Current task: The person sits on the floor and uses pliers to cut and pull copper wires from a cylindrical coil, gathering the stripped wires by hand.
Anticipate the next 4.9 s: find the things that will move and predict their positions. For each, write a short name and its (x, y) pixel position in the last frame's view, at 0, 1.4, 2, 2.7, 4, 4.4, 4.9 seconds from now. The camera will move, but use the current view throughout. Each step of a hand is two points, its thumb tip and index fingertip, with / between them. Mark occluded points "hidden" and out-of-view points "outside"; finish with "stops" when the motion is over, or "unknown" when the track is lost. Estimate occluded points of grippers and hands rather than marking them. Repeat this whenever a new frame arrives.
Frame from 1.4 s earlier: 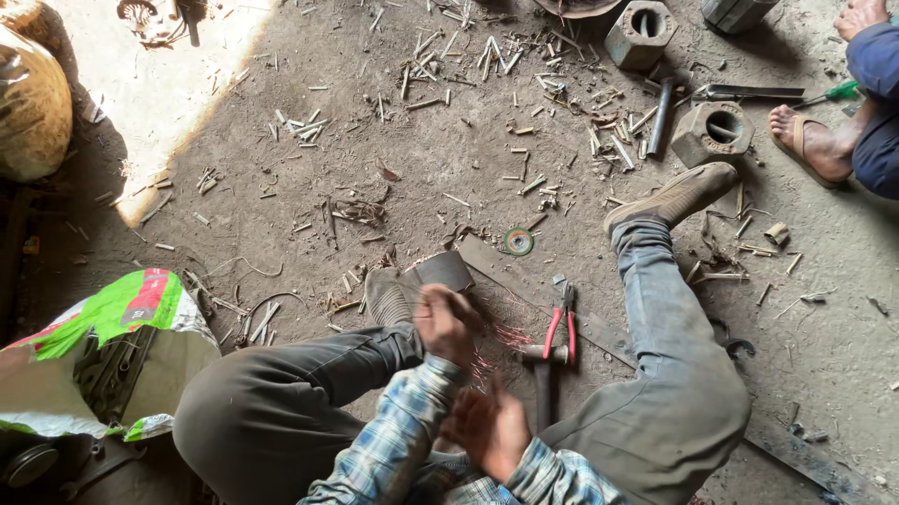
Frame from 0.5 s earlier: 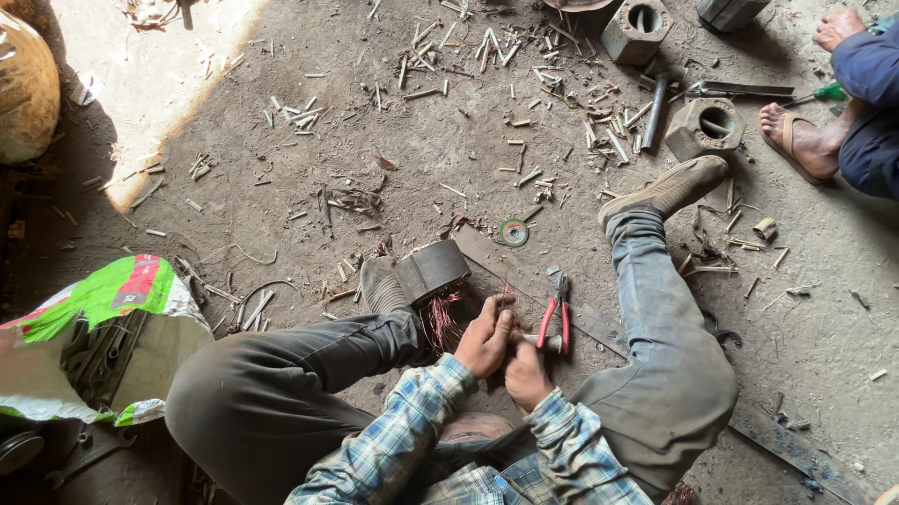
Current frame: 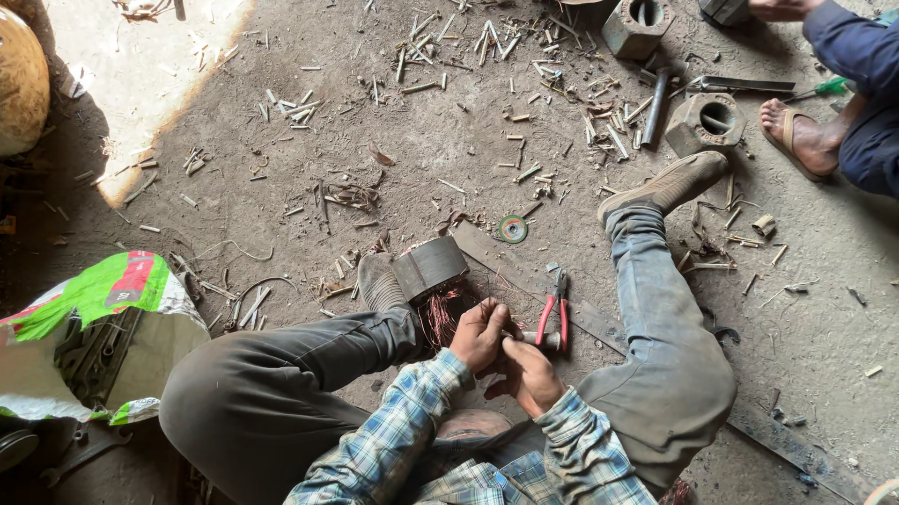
small bundle of copper wire: (506, 334) (534, 364) (526, 410) (516, 411) (510, 369) stops
left hand: (504, 309)/(509, 321) (509, 369)/(529, 344) (509, 400)/(547, 380) (510, 418)/(474, 435) (506, 370)/(479, 394) stops
right hand: (511, 342)/(489, 342) (538, 363)/(542, 383) (532, 404)/(541, 423) (533, 408)/(543, 407) (517, 379)/(516, 344) (526, 366)/(518, 346) (524, 372)/(515, 351)

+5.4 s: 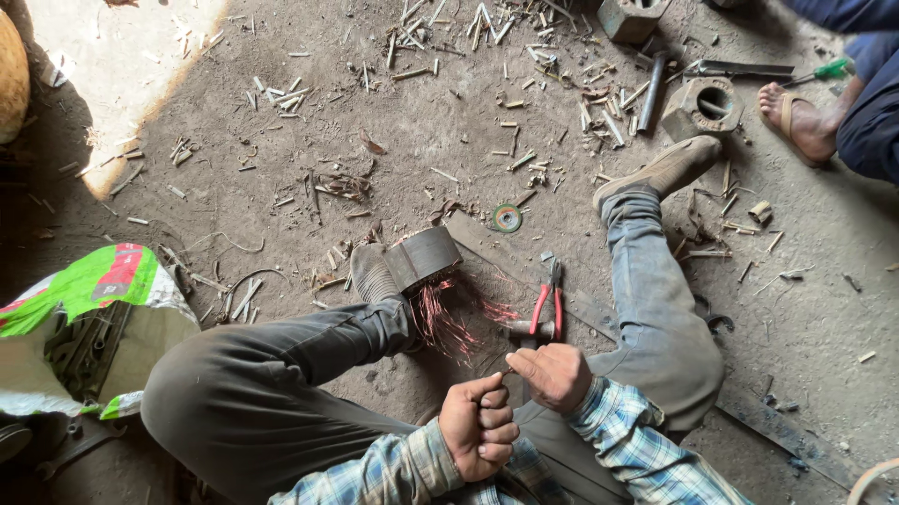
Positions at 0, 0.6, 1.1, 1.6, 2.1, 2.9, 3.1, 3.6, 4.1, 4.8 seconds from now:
red-handled pliers: (551, 295) (551, 295) (551, 295) (551, 295) (551, 295) (551, 295) (551, 295) (541, 288) (537, 278) (581, 244)
small bundle of copper wire: (506, 373) (711, 427) (672, 493) (667, 485) hidden hidden hidden hidden hidden hidden
left hand: (498, 373)/(479, 403) (451, 332)/(463, 307) (471, 359)/(478, 342) (452, 341)/(459, 322) (382, 251)/(383, 238) (435, 323)/(412, 295) (425, 322)/(409, 291) (405, 268)/(388, 233) (412, 271)/(390, 232) (403, 263)/(386, 228)
right hand: (530, 366)/(512, 351) (716, 406)/(717, 399) (668, 502)/outside (673, 475)/(666, 472) (580, 305)/(574, 302) (444, 323)/(448, 318) (449, 315)/(451, 313) (510, 312)/(549, 305) (515, 289)/(545, 280) (572, 272)/(554, 230)

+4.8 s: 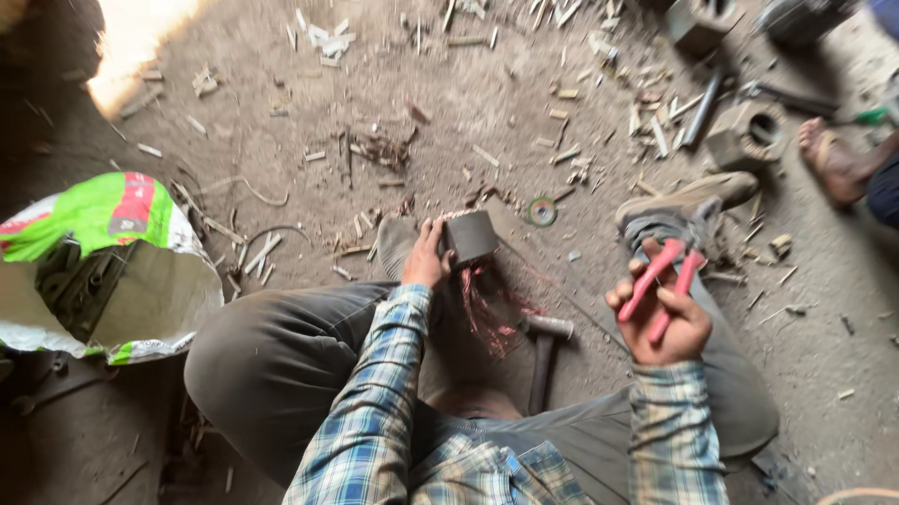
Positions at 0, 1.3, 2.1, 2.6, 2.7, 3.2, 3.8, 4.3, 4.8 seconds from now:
red-handled pliers: (674, 269) (519, 327) (512, 317) (505, 309) (503, 310) (498, 307) (498, 314) (489, 316) (553, 398)
left hand: (452, 251)/(440, 212) (513, 271)/(520, 276) (458, 243)/(448, 222) (470, 287)/(437, 243) (470, 289)/(438, 244) (472, 288)/(439, 243) (496, 228)/(488, 200) (503, 230)/(497, 202) (495, 230)/(488, 202)
right hand: (663, 297)/(643, 250) (518, 365)/(499, 350) (514, 355)/(512, 343) (513, 342)/(506, 325) (512, 343)/(508, 331) (507, 339)/(503, 317) (497, 340)/(507, 328) (494, 342)/(498, 324) (547, 449)/(543, 416)

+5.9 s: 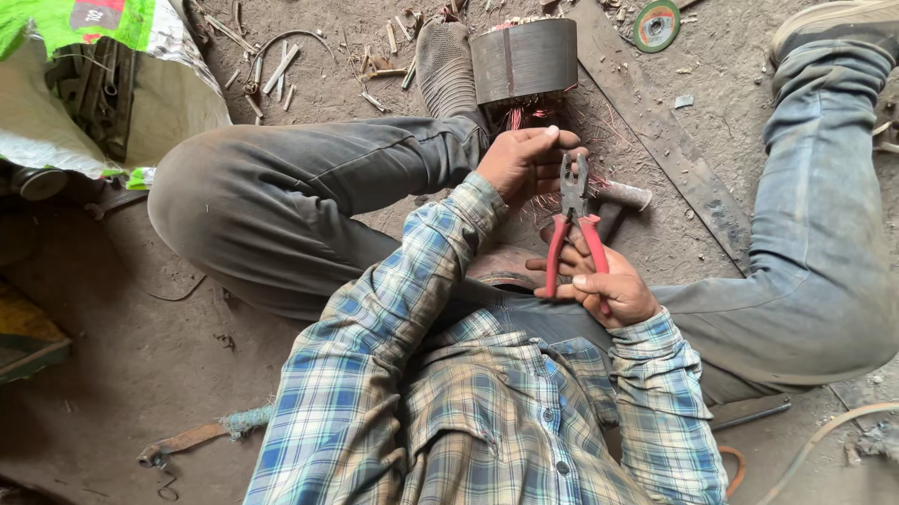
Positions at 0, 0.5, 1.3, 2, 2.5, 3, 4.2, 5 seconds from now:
red-handled pliers: (573, 224) (560, 231) (563, 161) (554, 159) (551, 158) (544, 165) (548, 167) (550, 158)
left hand: (552, 129)/(571, 141) (546, 140)/(552, 127) (519, 138)/(501, 125) (518, 138)/(500, 124) (512, 105)/(501, 93) (575, 46)/(583, 9) (506, 36)/(493, 6) (511, 33)/(505, 6)
right hand: (580, 282)/(555, 222) (562, 286)/(547, 238) (568, 207)/(582, 157) (563, 202)/(583, 150) (558, 200)/(578, 157) (544, 206)/(567, 179) (561, 205)/(532, 171) (564, 191)/(527, 166)

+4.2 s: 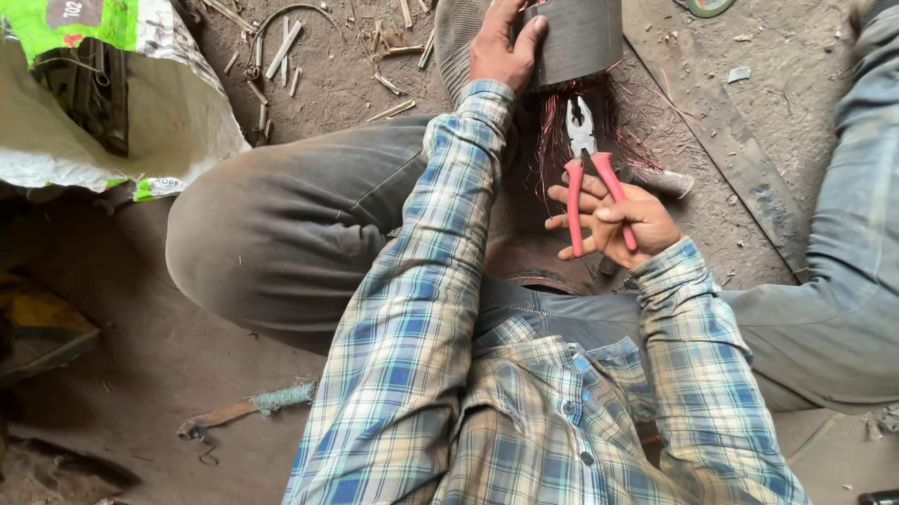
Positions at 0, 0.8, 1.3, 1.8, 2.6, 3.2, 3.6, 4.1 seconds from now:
cylindrical metal coil with copper windings: (573, 39) (569, 38) (577, 36) (575, 33) (566, 58) stops
left hand: (544, 12)/outside (550, 8)/outside (619, 32)/outside (629, 33)/outside (550, 117)/(537, 107) (546, 117)/(527, 116) (545, 104)/(523, 115) (539, 115)/(524, 107)
right hand: (604, 209)/(570, 168) (606, 193)/(564, 163) (579, 192)/(567, 179) (584, 189)/(571, 176) (605, 215)/(606, 153) stops

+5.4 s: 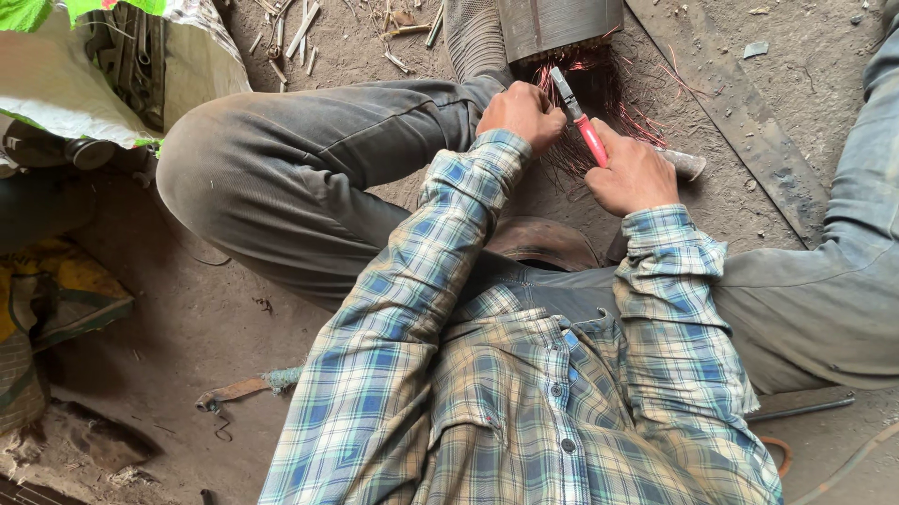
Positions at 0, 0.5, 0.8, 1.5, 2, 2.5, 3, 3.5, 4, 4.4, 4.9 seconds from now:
cylindrical metal coil with copper windings: (559, 24) (559, 24) (573, 2) outside (569, 4) (569, 4) (569, 4) (569, 4) outside outside outside
red-handled pliers: (582, 122) (578, 127) (571, 131) (626, 281) (598, 163) (574, 130) (570, 128) (568, 133) (572, 175) (682, 300) (587, 184)
left hand: (556, 113)/(545, 116) (548, 31)/(532, 29) outside outside outside outside/(530, 1) outside/(531, 10) outside outside outside outside
right hand: (601, 172)/(590, 126) (586, 176)/(585, 124) (573, 173)/(579, 134) (623, 325)/(633, 273) (595, 228)/(597, 168) (588, 185)/(597, 119) (585, 182)/(602, 116) (573, 185)/(592, 130) (573, 219)/(577, 163) (664, 347)/(678, 300) (588, 241)/(596, 172)

